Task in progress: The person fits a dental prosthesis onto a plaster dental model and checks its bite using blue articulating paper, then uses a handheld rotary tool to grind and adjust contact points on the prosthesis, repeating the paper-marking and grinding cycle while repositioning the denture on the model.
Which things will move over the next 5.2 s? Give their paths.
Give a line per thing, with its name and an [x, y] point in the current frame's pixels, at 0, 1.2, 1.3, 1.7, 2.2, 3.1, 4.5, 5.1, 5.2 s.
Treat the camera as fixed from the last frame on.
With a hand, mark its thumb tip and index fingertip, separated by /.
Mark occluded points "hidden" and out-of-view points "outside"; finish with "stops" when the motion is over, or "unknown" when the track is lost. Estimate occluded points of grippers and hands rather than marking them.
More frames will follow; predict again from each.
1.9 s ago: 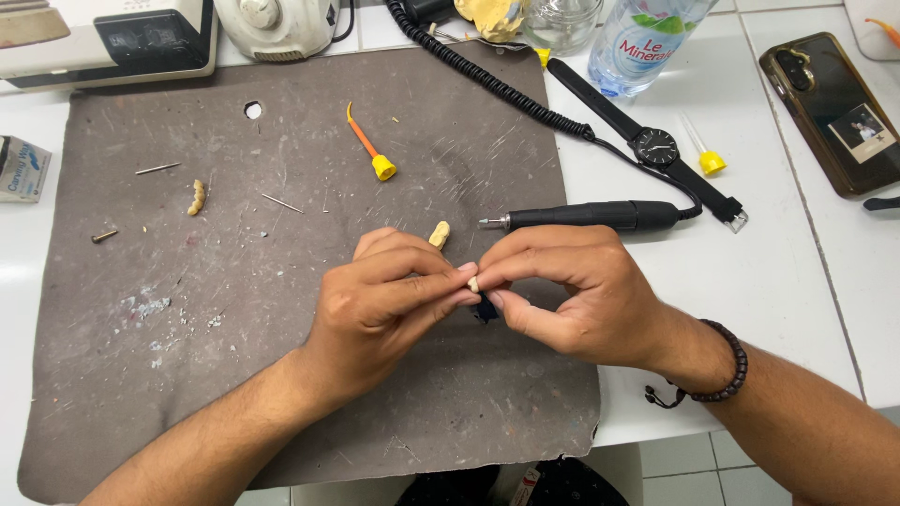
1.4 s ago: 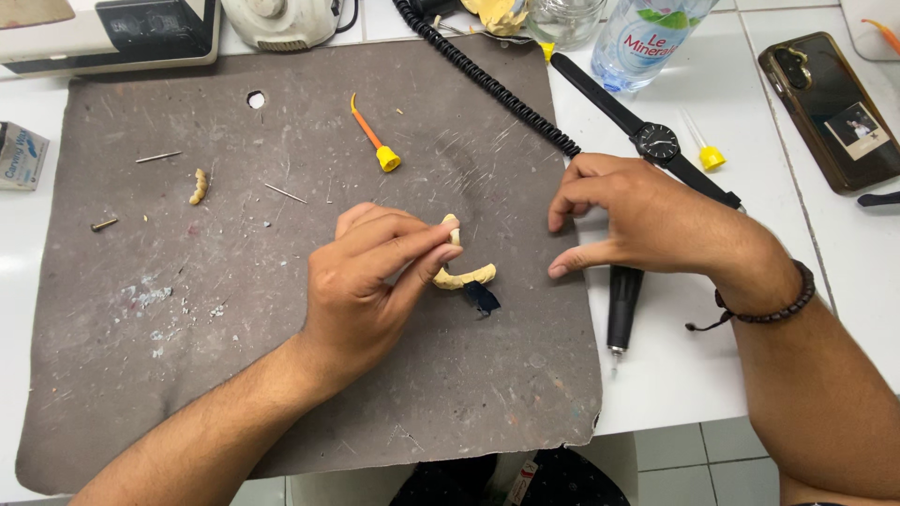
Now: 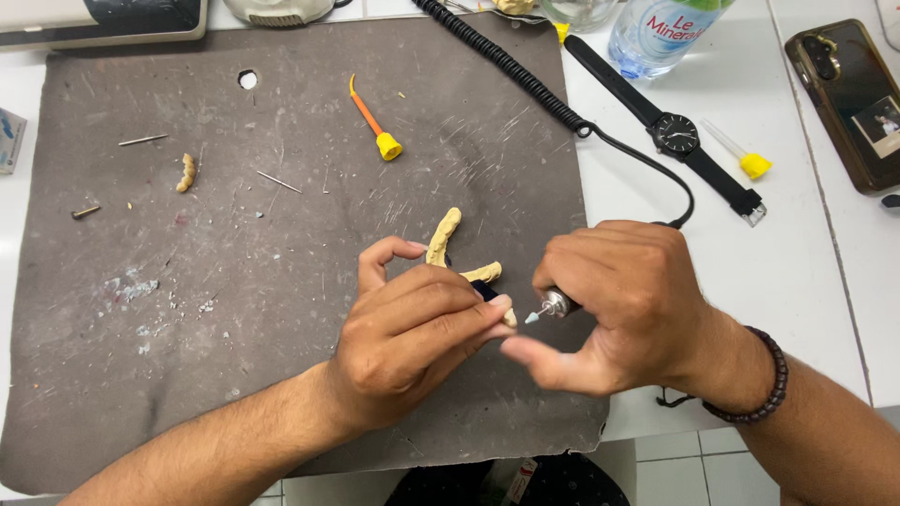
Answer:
small ivory dental prosthesis: [509, 318] [510, 330] [510, 331] [511, 332] [509, 332] [511, 336] stops
left hand: [497, 338]/[499, 316] [496, 348]/[504, 329] stops
right hand: [504, 339]/[555, 300] [480, 372]/[584, 322] [480, 370]/[584, 324] [481, 367]/[585, 324] [483, 370]/[585, 327] [484, 375]/[587, 327] [482, 379]/[582, 334] stops

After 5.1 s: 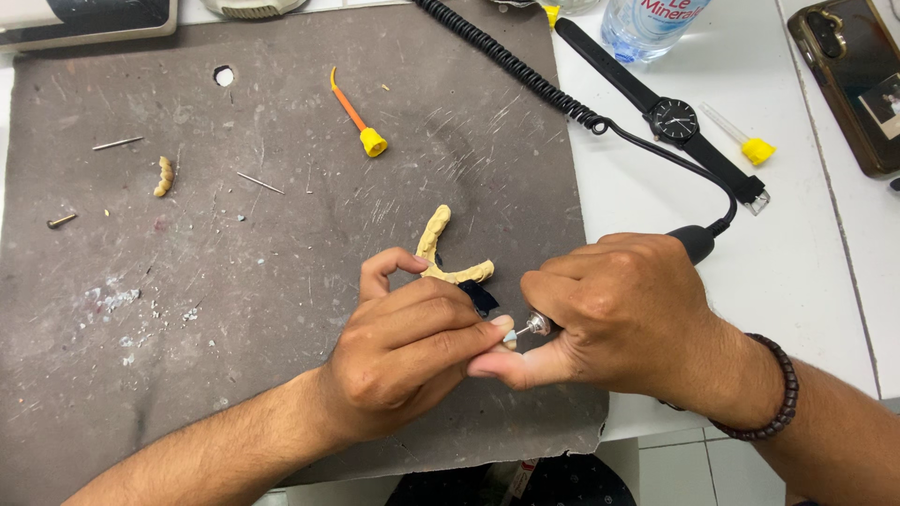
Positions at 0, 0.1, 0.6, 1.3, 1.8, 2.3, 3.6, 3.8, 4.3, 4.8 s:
black handheld rotary tool: [617, 281] [616, 282] [615, 283] [617, 283] [620, 276] [600, 186] [603, 170] stops
small ivory dental prosthesis: [508, 340] [507, 340] [508, 341] [508, 339] [501, 319] [461, 273] [470, 272] [471, 275] [465, 280] [465, 279]
left hand: [496, 351]/[499, 334] [495, 349]/[498, 335] [494, 354]/[502, 335] [494, 352]/[501, 336] [496, 340]/[493, 320] [458, 289]/[455, 273] [460, 297]/[462, 276] [460, 300]/[466, 277] [455, 302]/[459, 284] [458, 300]/[452, 280]
right hand: [481, 385]/[583, 330] [481, 385]/[583, 330] [479, 381]/[582, 331] [482, 381]/[584, 332] [501, 368]/[569, 295] [540, 218]/[538, 182] [496, 300]/[484, 264] [496, 307]/[491, 268] [484, 298]/[477, 273] [486, 298]/[475, 280]

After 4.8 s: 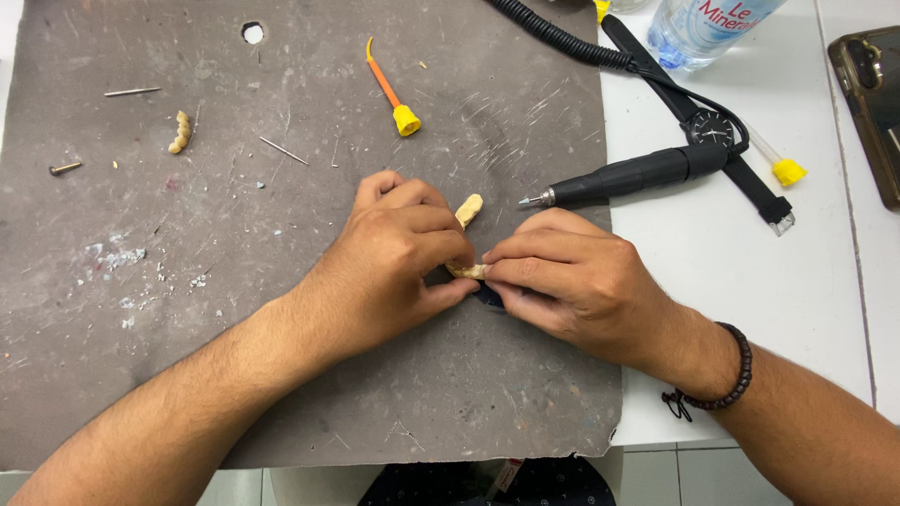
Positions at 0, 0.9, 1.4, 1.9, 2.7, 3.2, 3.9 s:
small ivory dental prosthesis: [478, 270] [486, 268] [502, 236] [506, 231] [508, 245] hidden hidden
yellow plaster dental arch model: [457, 253] [462, 252] [479, 235] [483, 232] [482, 229] [483, 220] [483, 220]
dark blue articulating paper: [491, 295] [491, 295] [491, 295] [491, 295] [509, 288] [516, 257] [494, 237]
left hand: [468, 291]/[465, 269] [478, 288]/[474, 260] [485, 264]/[482, 228] [492, 259]/[488, 218] [490, 300]/[493, 276] [507, 263]/[517, 248] [484, 247]/[480, 233]
right hand: [498, 291]/[490, 272] [506, 287]/[502, 264] [517, 266]/[517, 226] [528, 259]/[524, 222] [537, 276]/[534, 235] [539, 265]/[544, 237] [515, 257]/[516, 225]

